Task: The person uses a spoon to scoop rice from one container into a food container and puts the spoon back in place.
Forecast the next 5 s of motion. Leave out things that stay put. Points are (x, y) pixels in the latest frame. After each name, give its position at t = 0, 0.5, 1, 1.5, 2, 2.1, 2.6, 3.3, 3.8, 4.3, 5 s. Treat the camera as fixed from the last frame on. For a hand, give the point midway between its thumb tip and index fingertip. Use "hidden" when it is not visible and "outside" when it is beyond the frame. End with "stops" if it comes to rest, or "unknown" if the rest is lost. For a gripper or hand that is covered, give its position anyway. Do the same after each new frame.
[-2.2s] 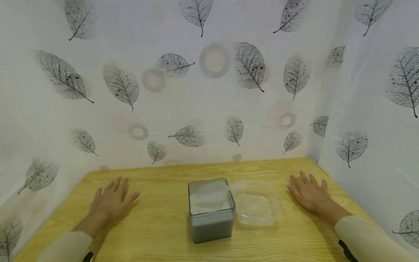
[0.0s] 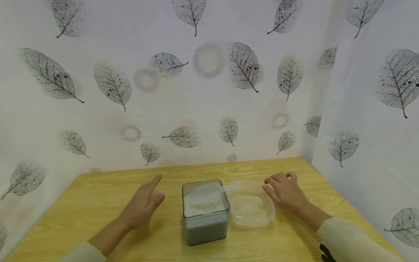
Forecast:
translucent plastic scoop: (209, 193) (209, 193) (209, 193) (209, 193) (209, 193) (209, 193) (209, 193) (209, 193) (209, 193) (209, 193) (200, 178)
gray square rice container: (206, 213) (205, 213) (205, 213) (204, 204) stops
left hand: (162, 185) (186, 203) (195, 213) (194, 204) (196, 208) stops
right hand: (264, 186) (261, 190) (260, 189) (259, 187) (261, 185) (261, 185) (259, 183) (258, 182) (239, 169) (212, 180) (215, 185)

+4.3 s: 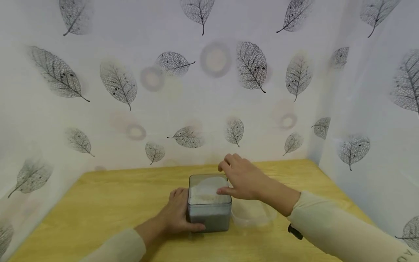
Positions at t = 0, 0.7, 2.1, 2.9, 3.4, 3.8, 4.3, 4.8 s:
right hand: (218, 182) (221, 187) (224, 176) (224, 186) (226, 188) (229, 188) (229, 187) (231, 183)

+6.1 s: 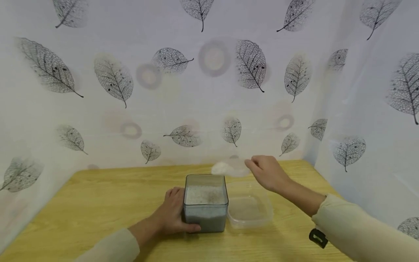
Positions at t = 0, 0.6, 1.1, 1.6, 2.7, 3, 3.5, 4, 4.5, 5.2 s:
translucent plastic scoop: (230, 168) (245, 180) (249, 187) (250, 188) (244, 161) (229, 163) (210, 173) (199, 187) (199, 193) (204, 194)
right hand: (252, 168) (265, 178) (267, 184) (268, 184) (260, 155) (243, 153) (221, 164) (206, 178) (207, 183) (215, 184)

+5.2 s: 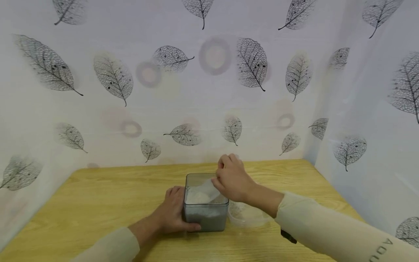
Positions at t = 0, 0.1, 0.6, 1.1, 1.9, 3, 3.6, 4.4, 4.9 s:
translucent plastic scoop: (204, 193) (204, 193) (206, 186) (215, 176) (255, 178) (268, 185) (264, 175) (223, 169) (213, 184)
right hand: (216, 183) (217, 183) (225, 181) (234, 172) (275, 178) (285, 176) (279, 164) (236, 155) (221, 171)

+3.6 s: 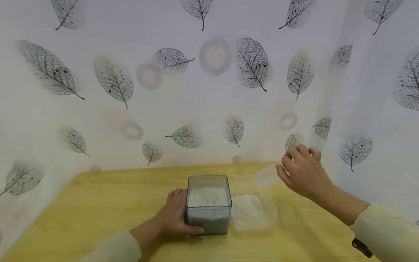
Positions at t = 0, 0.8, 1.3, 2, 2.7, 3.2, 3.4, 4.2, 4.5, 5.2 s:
translucent plastic scoop: (267, 176) (224, 170) (215, 186) (210, 194) (209, 196) (208, 195) (211, 190) (225, 177) (241, 174) (255, 197)
right hand: (282, 164) (238, 157) (223, 172) (220, 186) (220, 194) (221, 187) (225, 183) (244, 174) (261, 171) (268, 192)

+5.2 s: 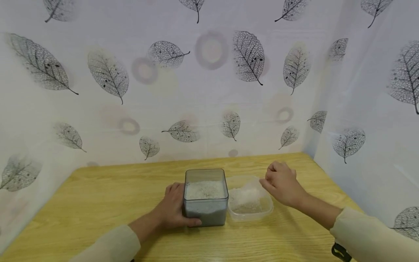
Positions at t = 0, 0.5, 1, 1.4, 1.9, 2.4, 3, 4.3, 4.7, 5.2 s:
translucent plastic scoop: (251, 191) (256, 191) (240, 158) (212, 169) (199, 187) (199, 190) (202, 190) (220, 172) (238, 170) (257, 184)
right hand: (263, 185) (266, 178) (255, 150) (225, 160) (204, 179) (205, 183) (211, 183) (238, 168) (255, 168) (275, 182)

